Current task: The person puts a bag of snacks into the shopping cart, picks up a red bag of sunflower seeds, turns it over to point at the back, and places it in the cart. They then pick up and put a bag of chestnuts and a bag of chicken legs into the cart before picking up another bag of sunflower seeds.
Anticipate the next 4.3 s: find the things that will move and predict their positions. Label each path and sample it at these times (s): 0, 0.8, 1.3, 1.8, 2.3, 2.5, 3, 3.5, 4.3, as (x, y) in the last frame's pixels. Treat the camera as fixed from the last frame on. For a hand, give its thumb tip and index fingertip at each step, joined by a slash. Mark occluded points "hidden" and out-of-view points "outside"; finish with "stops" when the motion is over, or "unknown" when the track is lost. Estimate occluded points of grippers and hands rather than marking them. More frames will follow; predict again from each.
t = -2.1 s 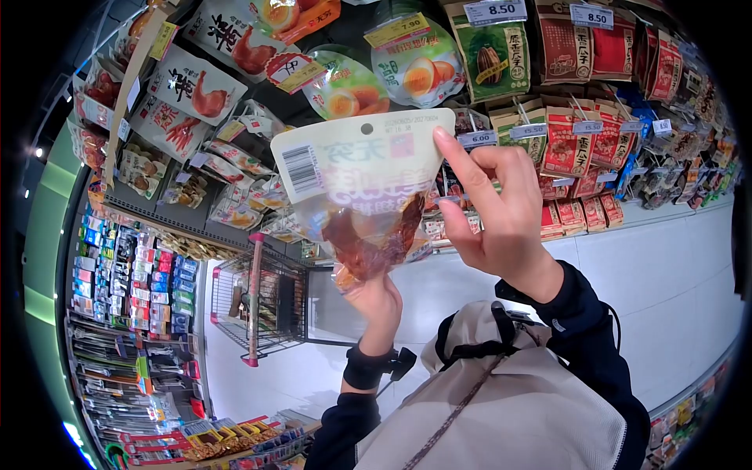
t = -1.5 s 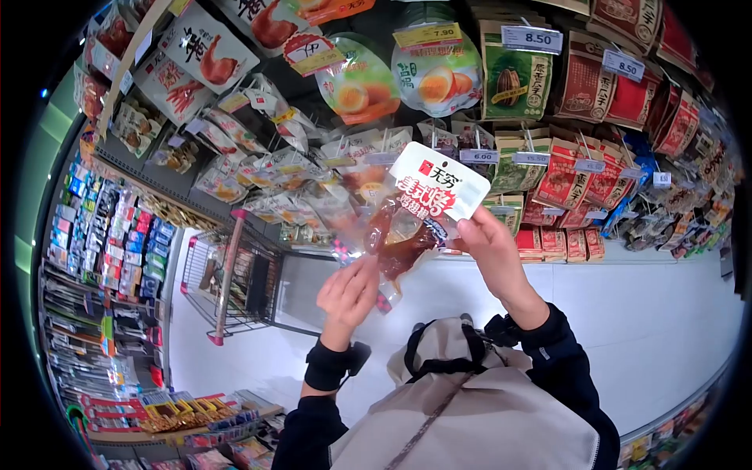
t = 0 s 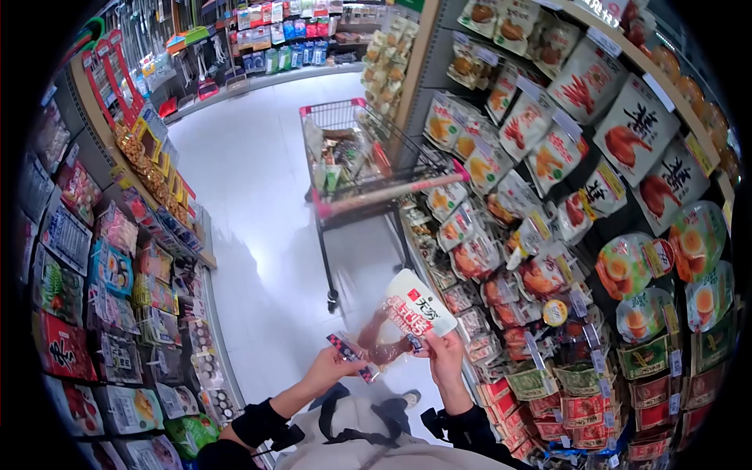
clear and white bag of roast chicken snack: (396, 325) (298, 213) (286, 137) (276, 109) (266, 109) (271, 108) (290, 100) (330, 94) (369, 101)
wire shopping cart with pink corners: (362, 159) (362, 159) (362, 159) (360, 170) (357, 176) (359, 180) (369, 198) (374, 212) (366, 184)
left hand: (363, 362)/(363, 354) (276, 251)/(274, 249) (272, 164)/(272, 162) (261, 125)/(261, 124) (252, 121)/(252, 120) (256, 119)/(256, 118) (275, 110)/(275, 109) (314, 101)/(314, 100) (349, 101)/(351, 101)
right hand: (429, 333)/(425, 324) (336, 208)/(332, 202) (386, 197)/(381, 207) (379, 194)/(385, 200) (386, 203)/(387, 208) (391, 210)/(392, 217) (405, 237)/(407, 241) (414, 255)/(418, 260) (388, 141)/(394, 144)

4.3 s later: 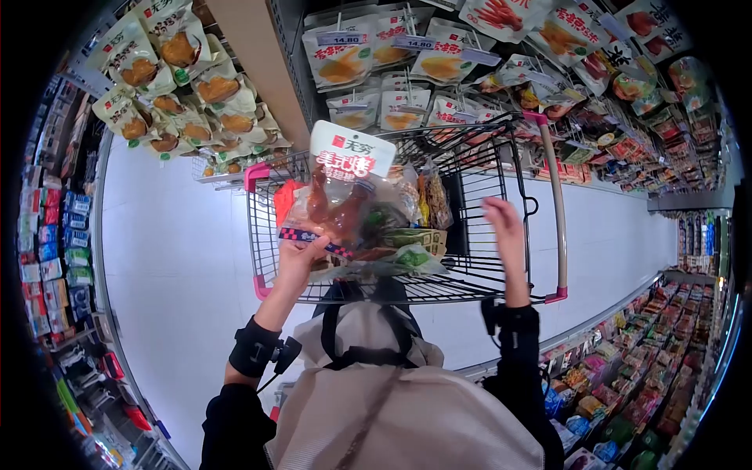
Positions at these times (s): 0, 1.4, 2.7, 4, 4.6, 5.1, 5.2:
clear and white bag of roast chicken snack: (338, 190) (491, 264) (360, 231) (352, 221) (352, 214) stops
dark snack packet with green label: (381, 219) (373, 220) (362, 255) (369, 251) (359, 242) stops
left hand: (325, 237)/(324, 232) (353, 227)/(353, 211) (343, 262)/(349, 255) (346, 260)/(351, 249) (333, 269)/(337, 254) (364, 304)/(362, 294) (367, 309)/(364, 299)
right hand: (490, 210)/(487, 200) (505, 281)/(506, 274) (372, 208)/(371, 205) (380, 203)/(382, 197) (518, 265)/(523, 253) (523, 282)/(534, 269) (520, 282)/(532, 269)

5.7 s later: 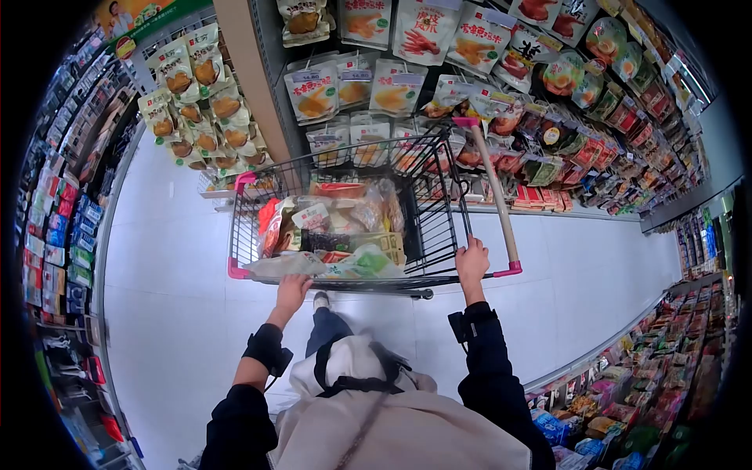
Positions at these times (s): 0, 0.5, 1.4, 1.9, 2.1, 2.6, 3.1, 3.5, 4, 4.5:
wire shopping cart with pink corners: (360, 217) (350, 219) (316, 227) (305, 234) (305, 229) (303, 229) (291, 223) stops
left hand: (311, 282)/(307, 279) (298, 288)/(294, 286) (247, 288)/(246, 286) (231, 289)/(231, 288) (229, 290)/(228, 290) (229, 290)/(228, 288) (369, 291)/(373, 286) (532, 347)/(535, 343) (554, 286)/(554, 282) (590, 233)/(589, 227)
right hand: (464, 251)/(472, 237) (456, 266)/(460, 250) (392, 272)/(401, 255) (366, 275)/(377, 257) (361, 277)/(376, 259) (363, 294)/(371, 272) (513, 368)/(515, 359) (541, 380)/(540, 375) (572, 342)/(570, 338) (604, 276)/(602, 271)

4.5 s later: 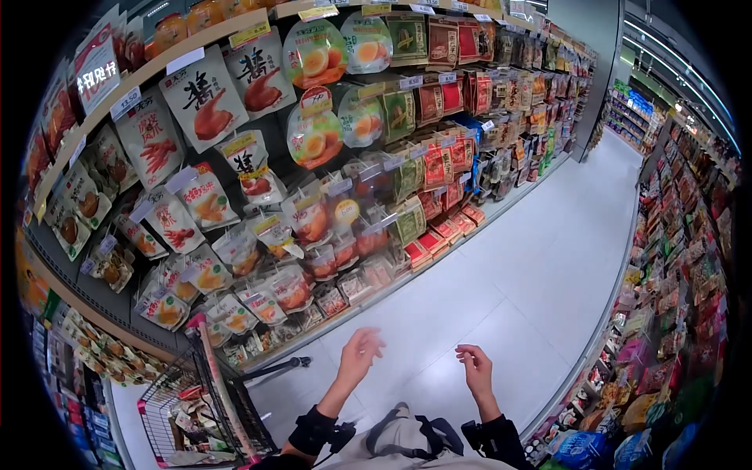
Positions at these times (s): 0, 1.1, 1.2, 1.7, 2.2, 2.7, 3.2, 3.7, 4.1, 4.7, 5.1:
red and tan bag of sunflower seeds: (483, 90) (483, 90) (483, 90) (483, 90) (483, 90) (483, 90) (483, 90) (483, 91) (493, 92) (510, 109) (509, 109)
left hand: (376, 342)/(378, 332) (493, 206)/(487, 199) (493, 202)/(488, 196) (466, 174)/(461, 170) (479, 146)/(475, 143) (489, 122)/(484, 117) (482, 86)/(474, 82) (487, 98)/(479, 95) (499, 99)/(491, 98) (512, 113)/(507, 114) (514, 111)/(508, 111)
right hand: (467, 353)/(460, 349) (519, 217)/(514, 216) (516, 212)/(511, 212) (504, 172)/(500, 173) (501, 151)/(497, 151) (508, 130)/(504, 130) (510, 125)/(507, 125) (511, 126)/(508, 126) (515, 124)/(512, 125) (522, 113)/(516, 113) (524, 117)/(514, 115)

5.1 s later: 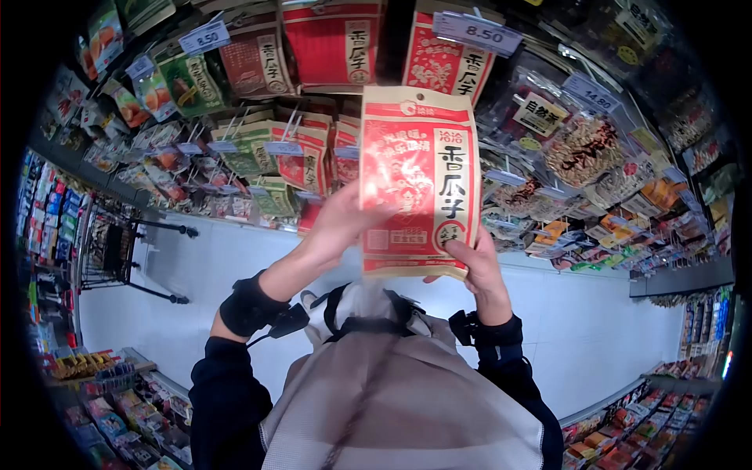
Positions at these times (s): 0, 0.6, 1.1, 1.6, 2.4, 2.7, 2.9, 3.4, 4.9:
red and tan bag of sunflower seeds: (418, 183) (373, 125) (366, 149) (406, 163) (404, 173) (398, 174) (400, 173) (398, 173) (397, 161)
left hand: (397, 207)/(398, 187) (414, 225)/(403, 179) (330, 190)/(339, 161) (376, 219)/(374, 177) (373, 236)/(368, 187) (370, 233)/(367, 185) (370, 233)/(367, 188) (371, 233)/(362, 187) (352, 205)/(331, 156)
right hand: (448, 245)/(445, 206) (401, 244)/(413, 193) (455, 254)/(471, 228) (407, 247)/(399, 204) (381, 243)/(373, 185) (394, 238)/(398, 173) (393, 237)/(399, 173) (377, 246)/(362, 194) (443, 228)/(458, 177)

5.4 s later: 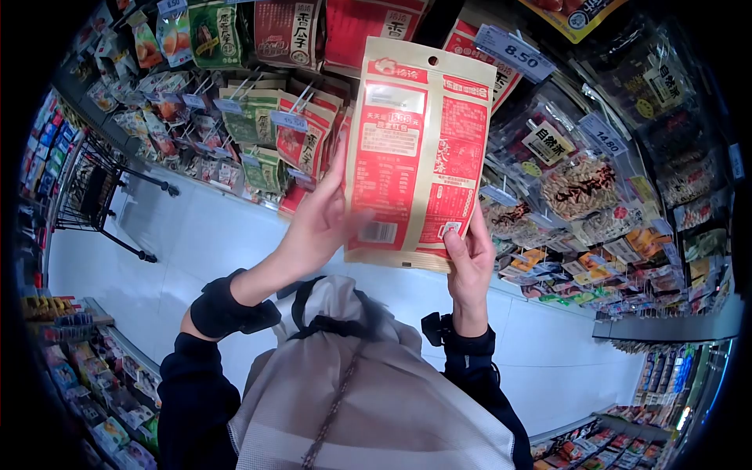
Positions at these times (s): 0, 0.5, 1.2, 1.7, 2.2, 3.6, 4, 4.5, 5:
red and tan bag of sunflower seeds: (418, 155) (394, 154) (284, 143) (170, 160) (97, 222) (51, 236) (44, 248) (34, 294) hidden
left hand: (370, 214)/(354, 145) (351, 214)/(339, 163) (252, 212)/(252, 185) (153, 218)/(150, 190) (95, 267)/(93, 249) (55, 250)/(52, 251) (48, 264)/(48, 262) (40, 311)/(41, 309) unknown
right hand: (449, 233)/(464, 188) (418, 229)/(431, 194) (310, 198)/(324, 172) (190, 207)/(207, 176) (120, 246)/(116, 219) (53, 228)/(54, 217) (43, 243)/(44, 227) unknown

